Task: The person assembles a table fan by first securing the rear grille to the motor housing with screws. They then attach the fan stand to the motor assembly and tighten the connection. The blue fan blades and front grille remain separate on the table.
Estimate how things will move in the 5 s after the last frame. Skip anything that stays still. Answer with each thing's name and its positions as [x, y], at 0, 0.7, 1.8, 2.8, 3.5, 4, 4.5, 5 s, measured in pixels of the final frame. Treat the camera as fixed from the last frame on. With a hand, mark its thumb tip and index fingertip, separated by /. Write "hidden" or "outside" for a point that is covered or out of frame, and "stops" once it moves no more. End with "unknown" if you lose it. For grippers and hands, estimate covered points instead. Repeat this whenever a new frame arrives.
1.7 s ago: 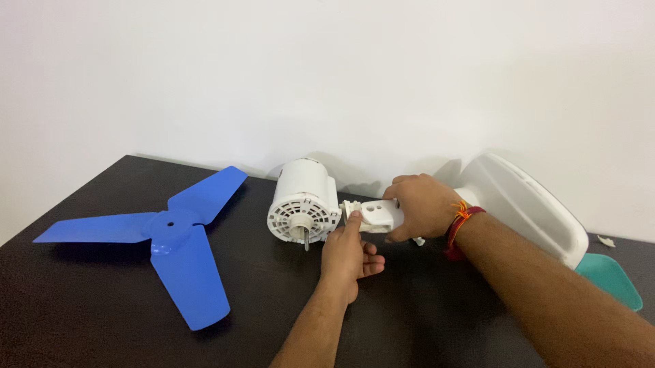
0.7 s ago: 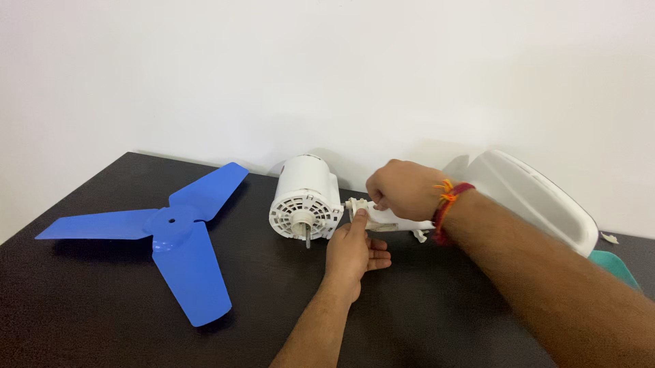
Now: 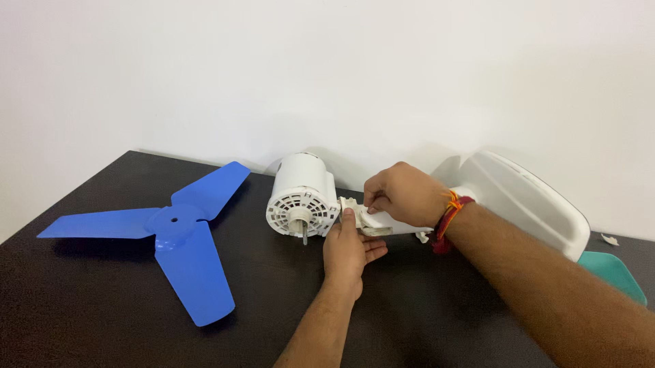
white fan stand with base: [491, 202] [493, 202] [502, 236] [477, 227] [488, 239] [487, 217] [485, 223] [479, 218]
right hand: [375, 206]/[371, 206] [374, 199]/[371, 194] [425, 233]/[408, 202] [396, 214]/[402, 219] [399, 249]/[389, 210] [381, 243]/[371, 208] [371, 218]/[372, 202] [372, 203]/[363, 195]

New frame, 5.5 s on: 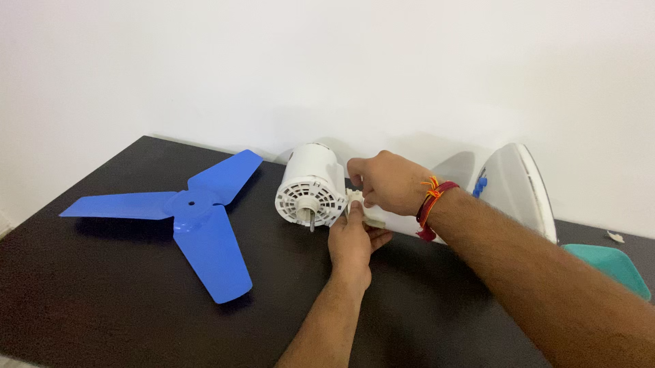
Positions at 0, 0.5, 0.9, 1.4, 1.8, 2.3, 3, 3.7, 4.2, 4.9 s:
white fan motor housing: [311, 185] [310, 185] [311, 184] [310, 181] [309, 182] [311, 183] [313, 183] [319, 181] [318, 181] [320, 209]
white fan stand with base: [491, 204] [492, 213] [494, 204] [477, 221] [474, 221] [479, 221] [483, 210] [478, 206] [474, 207] [523, 220]
small white tightening knob: hidden hidden hidden hidden [417, 244] [407, 213] hidden hidden hidden [405, 167]
left hand: [354, 204]/[374, 210] [352, 203]/[372, 211] [356, 198]/[371, 209] [369, 197]/[374, 209] [365, 198]/[370, 210] [348, 195]/[371, 204] [346, 195]/[371, 205] [316, 246]/[328, 214] [311, 232]/[322, 225] [340, 144]/[341, 153]
right hand: [369, 201]/[363, 187] [375, 190]/[386, 194] [410, 192]/[413, 190] [412, 248]/[424, 236] [418, 257]/[416, 249] [395, 208]/[394, 205] [379, 223]/[372, 196] [378, 222]/[375, 195] [378, 223]/[373, 196] [406, 213]/[392, 195]

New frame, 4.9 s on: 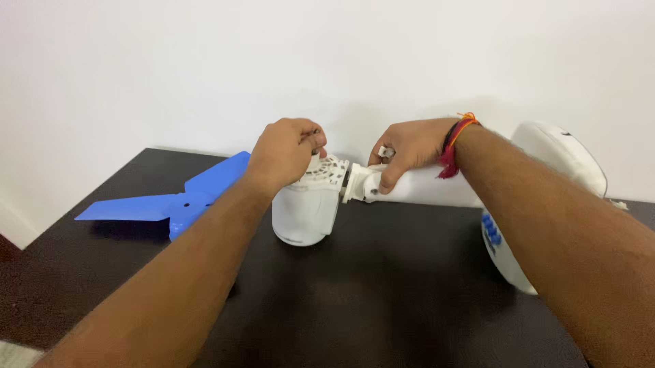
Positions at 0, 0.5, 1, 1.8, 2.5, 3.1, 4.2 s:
white fan motor housing: [308, 200] [330, 199] [291, 203] [292, 213] [297, 212] [283, 204] [287, 212]
white fan stand with base: [501, 194] [511, 172] [486, 187] [473, 186] [486, 191] [491, 189] [492, 194]
small white tightening knob: [386, 153] [388, 170] hidden hidden hidden hidden [390, 174]
left hand: [321, 136]/[324, 145] [351, 137]/[348, 143] [333, 167]/[335, 166] [351, 215]/[322, 162] [332, 197]/[301, 171] [360, 232]/[359, 201] [348, 194]/[355, 197]
right hand: [387, 197]/[377, 181] [392, 202]/[387, 183] [370, 223]/[371, 211] [396, 245]/[375, 203] [383, 222]/[384, 190] [377, 216]/[381, 189] [378, 183]/[377, 172]

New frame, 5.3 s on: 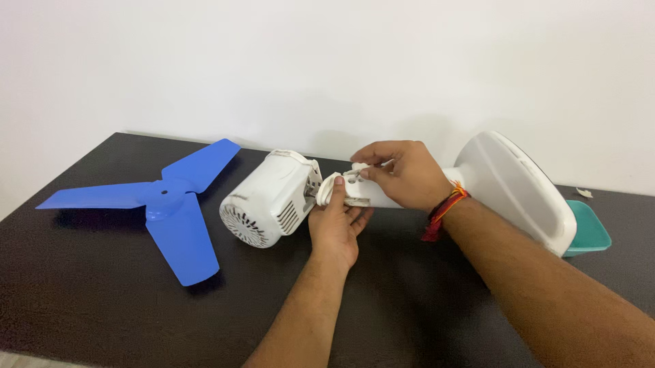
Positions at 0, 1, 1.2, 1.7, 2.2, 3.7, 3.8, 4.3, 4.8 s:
small white tightening knob: [360, 168] [354, 177] stops
right hand: [363, 172]/[354, 159] [362, 183]/[362, 178] [344, 176]/[372, 180] [353, 187]/[351, 158] [349, 170]/[351, 170] [357, 180]/[348, 175] [357, 175]/[356, 174] [358, 174]/[351, 156] [355, 183]/[343, 165]

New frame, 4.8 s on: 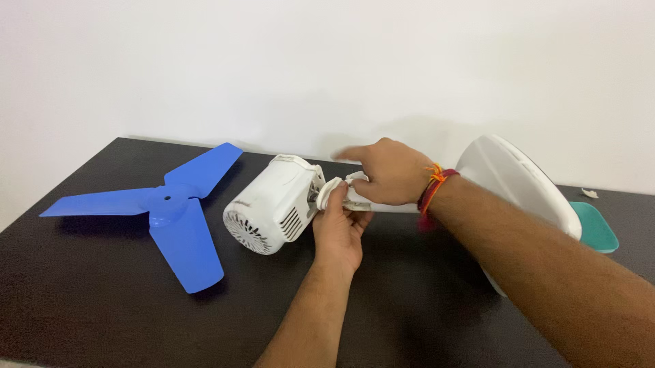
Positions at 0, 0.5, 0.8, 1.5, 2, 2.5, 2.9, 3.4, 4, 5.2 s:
left hand: [342, 184]/[347, 185] [341, 183]/[344, 185] [341, 182]/[347, 186] [341, 183]/[346, 185] [341, 184]/[344, 186] [340, 183]/[344, 185] [341, 183]/[345, 184] [339, 183]/[345, 185] [342, 186]/[347, 187] [317, 188]/[341, 188]
right hand: [358, 185]/[346, 167] [356, 180]/[359, 170] [377, 173]/[349, 178] [375, 178]/[356, 187] [355, 181]/[348, 169] [354, 183]/[354, 174] [367, 188]/[354, 183] [357, 181]/[351, 170] [358, 182]/[358, 178] [345, 212]/[345, 190]

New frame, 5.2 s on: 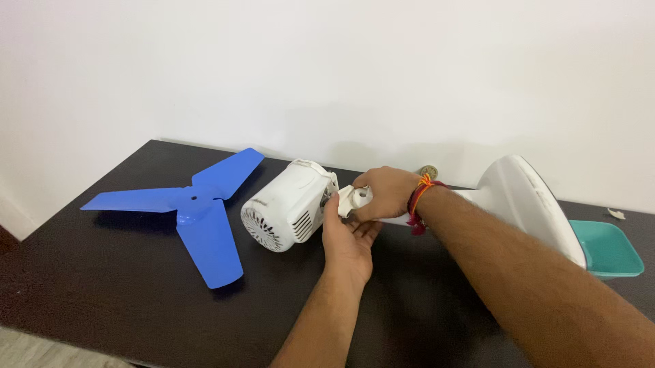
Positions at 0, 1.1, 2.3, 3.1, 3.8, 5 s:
white fan motor housing: [289, 204] [310, 159] [446, 46] [366, 39] [366, 44] [371, 25]
white fan stand with base: [489, 202] [490, 192] [430, 211] [352, 204] [377, 200] [377, 200]
small white tightening knob: [360, 197] [328, 135] [328, 135] [328, 135] [328, 135] hidden
left hand: [331, 196]/[355, 197] [312, 207]/[278, 143] [403, 103]/outside [357, 21]/outside [311, 59]/[313, 1] [383, 101]/[390, 92]
right hand: [358, 220]/[358, 198] [358, 187]/[367, 159] [404, 152]/[426, 123] [326, 154]/[353, 140] [368, 89]/[355, 122] [399, 75]/[416, 28]

